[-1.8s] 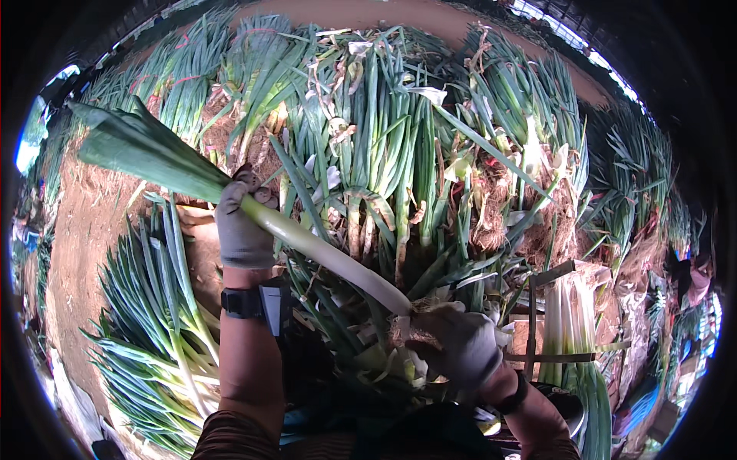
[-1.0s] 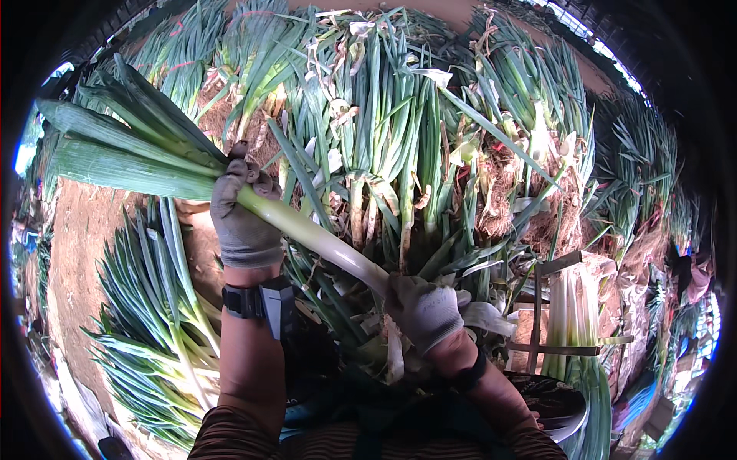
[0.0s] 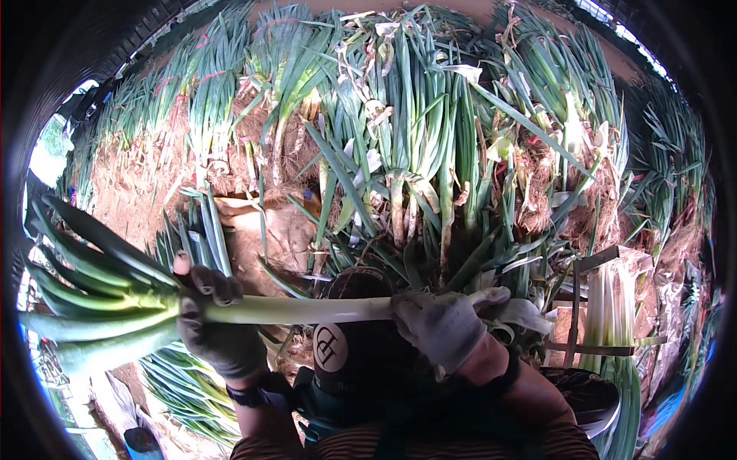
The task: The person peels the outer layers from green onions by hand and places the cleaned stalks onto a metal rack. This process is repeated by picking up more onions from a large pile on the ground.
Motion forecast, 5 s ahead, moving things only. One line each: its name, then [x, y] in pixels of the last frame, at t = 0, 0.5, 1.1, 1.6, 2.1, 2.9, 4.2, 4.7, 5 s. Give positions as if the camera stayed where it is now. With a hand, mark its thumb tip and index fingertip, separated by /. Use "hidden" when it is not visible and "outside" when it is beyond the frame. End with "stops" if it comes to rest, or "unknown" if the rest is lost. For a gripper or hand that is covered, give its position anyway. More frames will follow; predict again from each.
green onion with long white stalk: [219, 310] [217, 339] [242, 394] [220, 353] [241, 368] [209, 340] [215, 322] [216, 318] [213, 312]
left hand: [188, 304]/[185, 257] [206, 348]/[199, 309] [194, 404]/[204, 392] [226, 367]/[196, 313] [224, 382]/[194, 323] [189, 353]/[161, 295] [196, 336]/[177, 282] [194, 329]/[177, 281] [191, 315]/[179, 280]
right hand: [399, 318]/[402, 305] [402, 322]/[404, 309] [437, 308]/[453, 299] [401, 347]/[403, 333] [403, 330]/[404, 319] [396, 337]/[399, 316] [392, 328]/[397, 312] [389, 326]/[393, 314] [392, 325]/[400, 315]

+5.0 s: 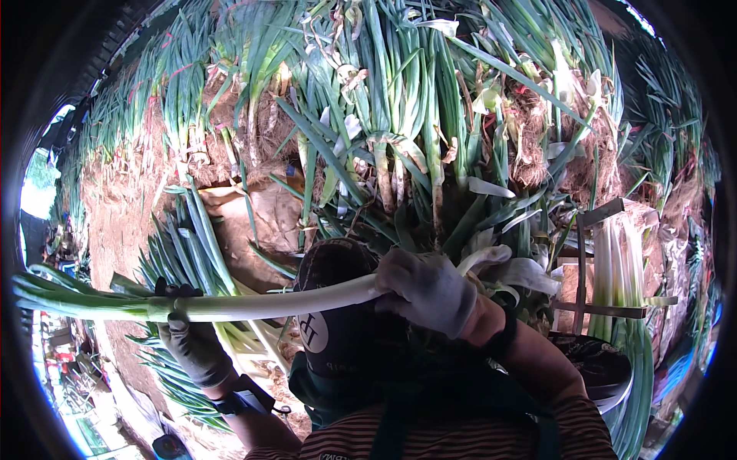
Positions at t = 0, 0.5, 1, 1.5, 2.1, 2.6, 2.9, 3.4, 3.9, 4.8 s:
green onion with long white stalk: [193, 309] [196, 301] [228, 288] [160, 304] [170, 337] hidden hidden hidden hidden hidden
green onion with dry outer leaf: [434, 159] [434, 159] [434, 159] [434, 159] [434, 159] [434, 159] [434, 159] [434, 159] [434, 159] [424, 106]
left hand: [176, 316]/[163, 281] [176, 298]/[178, 287] [202, 285]/[212, 288] [139, 301]/[143, 297] [154, 309]/[157, 307] [275, 337]/[274, 329] [434, 393]/[445, 385] [432, 365]/[438, 353] [357, 137]/[372, 139] [428, 155]/[432, 170]
right hand: [383, 301]/[390, 289] [379, 299]/[387, 292] [417, 337]/[418, 318] [424, 301]/[423, 281] [441, 352]/[438, 320] [511, 305]/[514, 298] [490, 383]/[487, 371] [470, 346]/[463, 338] [445, 218]/[437, 213] [420, 228]/[422, 213]

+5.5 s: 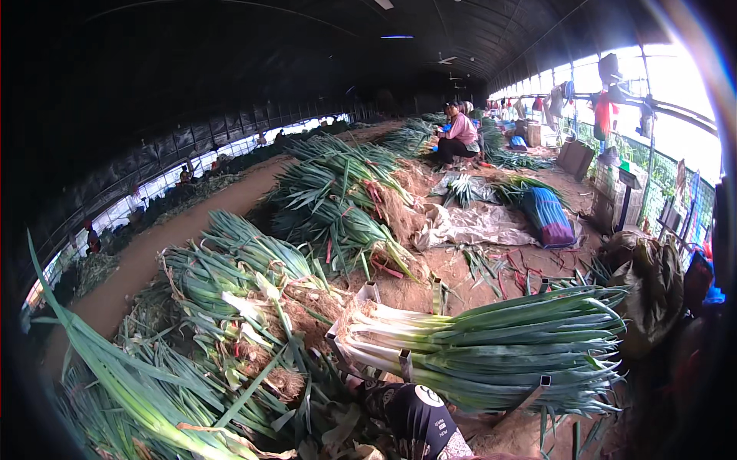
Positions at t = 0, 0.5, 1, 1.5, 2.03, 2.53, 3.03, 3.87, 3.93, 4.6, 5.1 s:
green onion with dry outer leaf: [161, 428] [185, 451] [141, 435] [135, 441] outside [130, 451] [187, 457] [160, 411] [165, 413] [185, 459] outside
left hand: outside/[228, 457] outside [250, 398]/[260, 391] [243, 397]/[256, 387] [246, 416]/[259, 402] [245, 418]/[260, 401] outside/[184, 457] outside outside outside outside
right hand: outside outside outside outside outside outside outside outside/[309, 455] outside/[313, 450] outside/[312, 447] outside/[309, 453]

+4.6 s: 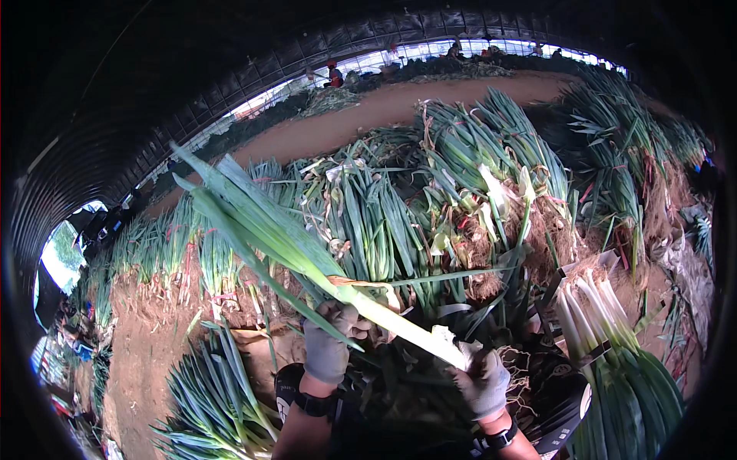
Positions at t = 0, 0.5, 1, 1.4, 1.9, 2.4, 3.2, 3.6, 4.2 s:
green onion with dry outer leaf: [336, 285] [341, 294] [331, 307] [343, 296] [315, 303] [310, 312] [298, 323] [289, 320] [299, 321]
left hand: [351, 309]/[351, 309] [358, 319]/[351, 322] [417, 369]/[411, 371] [395, 358]/[397, 359] [317, 331]/[332, 338] [309, 343]/[319, 342] [288, 342]/[302, 337] [298, 350]/[305, 345] [364, 384]/[362, 377]
right hand: [450, 371]/[473, 360] [445, 379]/[463, 362] [434, 382]/[452, 369] [436, 376]/[446, 370] [426, 364]/[410, 362] [426, 362]/[404, 365] [405, 380]/[396, 377] [415, 386]/[403, 384] [408, 395]/[412, 375]

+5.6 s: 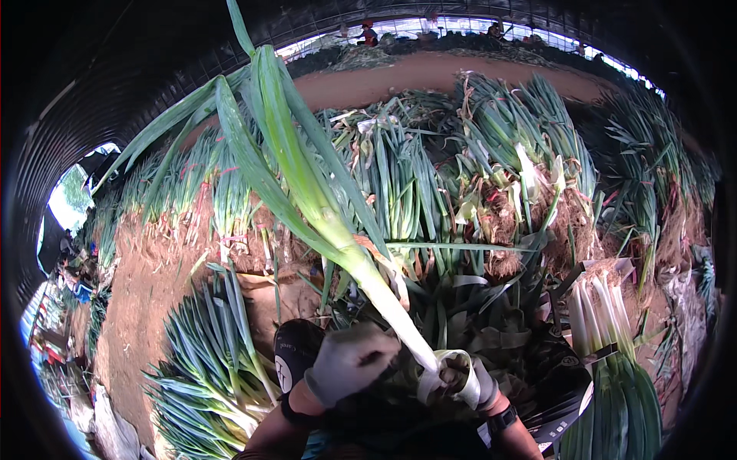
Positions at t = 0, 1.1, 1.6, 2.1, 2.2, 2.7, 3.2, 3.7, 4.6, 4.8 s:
green onion with dry outer leaf: [351, 255] [371, 202] [368, 221] [393, 187] [397, 188] [355, 221] [354, 227] [317, 233] [318, 233] [306, 239]
left hand: [389, 349]/[391, 341] [383, 360]/[381, 352] [379, 270]/[388, 277] [419, 337]/[416, 331] [413, 337]/[411, 329] [366, 220]/[390, 215] [362, 221]/[377, 224] [317, 213]/[321, 214] [306, 216]/[317, 215] [307, 219]/[314, 221]
right hand: [441, 374]/[430, 361] [450, 346]/[441, 329] [442, 356]/[431, 341] [458, 341]/[450, 325] [461, 339]/[452, 324] [435, 342]/[432, 330] [433, 343]/[428, 322] [518, 409]/[524, 402] [383, 284]/[376, 273] [418, 343]/[412, 331]

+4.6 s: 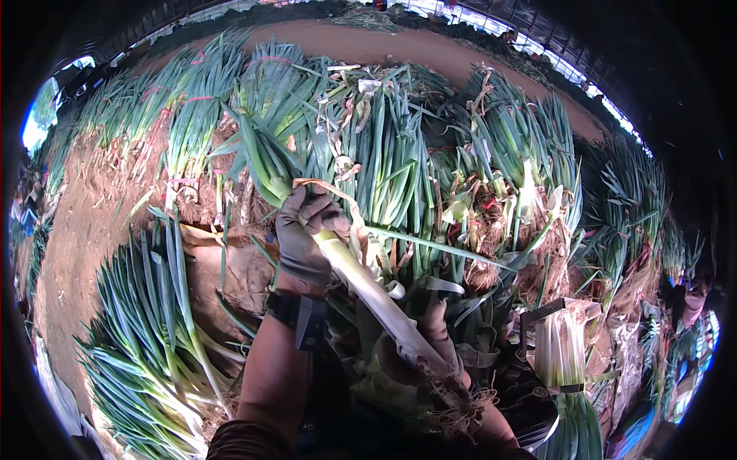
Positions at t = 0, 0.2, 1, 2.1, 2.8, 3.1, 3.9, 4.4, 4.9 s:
green onion with dry outer leaf: [305, 219] [285, 222] [275, 219] [297, 225] [338, 240] [326, 246] [283, 241] [314, 237] [485, 289]
left hand: [290, 189]/[308, 192] [288, 192]/[299, 197] [292, 209]/[292, 206] [312, 218]/[326, 213] [315, 218]/[366, 232] [316, 223]/[370, 218] [262, 202]/[285, 198] [301, 209]/[320, 205] [379, 311]/[385, 263]
right hand: [389, 306]/[369, 282] [416, 375]/[401, 354] [431, 397]/[440, 371] [508, 313]/[507, 316] [394, 280]/[412, 228] [539, 206]/[527, 223] [425, 363]/[420, 360] [412, 313]/[415, 277] [595, 275]/[564, 268]

